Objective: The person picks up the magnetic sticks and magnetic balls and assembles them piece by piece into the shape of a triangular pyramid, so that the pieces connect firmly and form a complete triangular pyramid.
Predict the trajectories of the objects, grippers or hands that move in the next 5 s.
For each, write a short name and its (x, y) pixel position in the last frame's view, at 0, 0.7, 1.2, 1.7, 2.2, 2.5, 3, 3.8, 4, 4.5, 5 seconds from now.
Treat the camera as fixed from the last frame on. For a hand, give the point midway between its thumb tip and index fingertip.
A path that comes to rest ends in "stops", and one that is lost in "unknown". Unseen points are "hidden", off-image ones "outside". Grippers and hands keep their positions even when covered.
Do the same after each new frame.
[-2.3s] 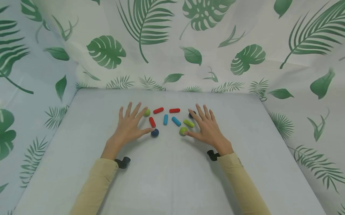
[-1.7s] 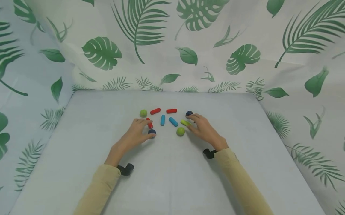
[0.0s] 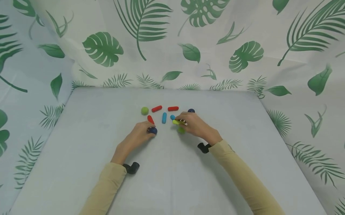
yellow-green magnetic stick: (178, 123) (166, 127) (162, 130) (163, 131) (164, 131) (164, 131) (164, 131) (164, 131) (164, 131) (163, 133) (162, 135)
green magnetic ball: (181, 130) (181, 130) (181, 130) (181, 130) (181, 130) (181, 130) (182, 129) (175, 130) (173, 130) (172, 136) (170, 140)
right hand: (182, 124) (171, 127) (168, 130) (171, 130) (180, 128) (183, 128) (186, 128) (180, 130) (178, 130) (178, 135) (176, 138)

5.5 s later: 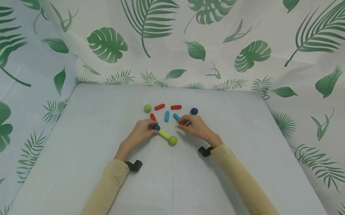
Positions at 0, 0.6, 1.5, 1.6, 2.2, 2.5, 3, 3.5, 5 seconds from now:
light blue magnetic stick: (177, 118) (177, 118) (172, 124) (171, 124) (166, 127) stops
right hand: (184, 126) (183, 118) (179, 124) (178, 124) (173, 126) (174, 125) (176, 121) (168, 110) (152, 108)

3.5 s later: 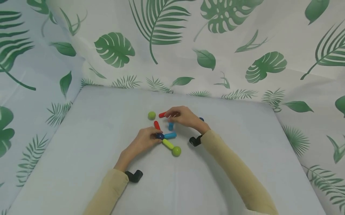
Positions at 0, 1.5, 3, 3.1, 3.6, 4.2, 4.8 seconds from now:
green magnetic ball: (152, 115) (151, 115) (177, 125) (179, 127) (182, 132) stops
right hand: (173, 118) (157, 114) (183, 124) (185, 126) (187, 131) (188, 130) (189, 120)

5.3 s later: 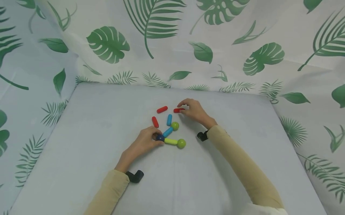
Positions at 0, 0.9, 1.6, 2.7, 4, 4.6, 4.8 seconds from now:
green magnetic ball: (181, 144) (182, 140) (185, 139) stops
red magnetic stick: (179, 110) (180, 115) (185, 122) (181, 129) stops
left hand: (169, 139) (170, 138) (171, 137) (174, 136) (160, 120) stops
right hand: (185, 109) (187, 115) (192, 123) (187, 128) (189, 134) stops

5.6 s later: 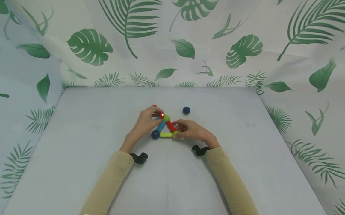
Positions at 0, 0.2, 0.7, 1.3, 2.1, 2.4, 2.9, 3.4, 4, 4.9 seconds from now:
light blue magnetic stick: (158, 118) (158, 118) (158, 118) (158, 118) (159, 117) (159, 118) (156, 118) (159, 121) (162, 125) (161, 128)
red magnetic stick: (161, 115) (165, 117) (167, 120) stops
left hand: (169, 117) (172, 118) (174, 120) (173, 120) (166, 116) (166, 117) (161, 116) (165, 122) (168, 126) (165, 132)

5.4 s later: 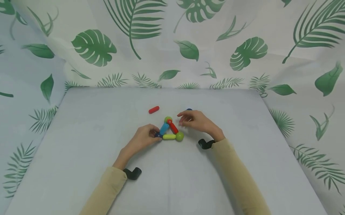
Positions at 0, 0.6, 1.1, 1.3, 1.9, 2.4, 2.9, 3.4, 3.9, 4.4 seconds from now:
dark blue magnetic ball: (158, 136) (158, 137) (158, 137) (158, 137) (157, 137) (158, 137) (158, 136) (157, 134) (156, 127) (156, 127)
yellow-green magnetic stick: (169, 137) (169, 137) (169, 137) (169, 137) (169, 137) (169, 137) (169, 137) (168, 135) (166, 128) (166, 128)
green magnetic ball: (180, 137) (180, 137) (180, 137) (180, 137) (180, 137) (180, 137) (180, 137) (178, 135) (176, 128) (176, 128)
green magnetic ball: (168, 120) (168, 120) (168, 120) (168, 120) (168, 120) (168, 120) (168, 120) (167, 119) (165, 113) (165, 113)
light blue magnetic stick: (163, 128) (163, 128) (163, 128) (163, 128) (163, 128) (163, 128) (163, 128) (162, 126) (161, 120) (161, 120)
light blue magnetic stick: (164, 129) (164, 129) (164, 129) (164, 129) (164, 129) (164, 129) (164, 129) (163, 127) (162, 120) (162, 121)
red magnetic stick: (174, 128) (174, 128) (174, 128) (174, 128) (174, 128) (174, 128) (174, 128) (173, 127) (170, 120) (170, 120)
red magnetic stick: (170, 122) (170, 122) (170, 122) (170, 122) (170, 122) (170, 122) (170, 122) (169, 121) (166, 114) (167, 114)
red magnetic stick: (154, 110) (154, 110) (154, 110) (154, 110) (153, 109) (158, 109) (168, 106) (174, 113) (173, 118) (172, 121)
left hand: (166, 135) (166, 136) (165, 135) (165, 135) (165, 135) (165, 136) (166, 135) (165, 134) (164, 127) (164, 126)
right hand: (185, 121) (177, 106) (167, 104) (165, 105) (159, 109) (164, 109) (175, 107) (181, 115) (180, 120) (178, 122)

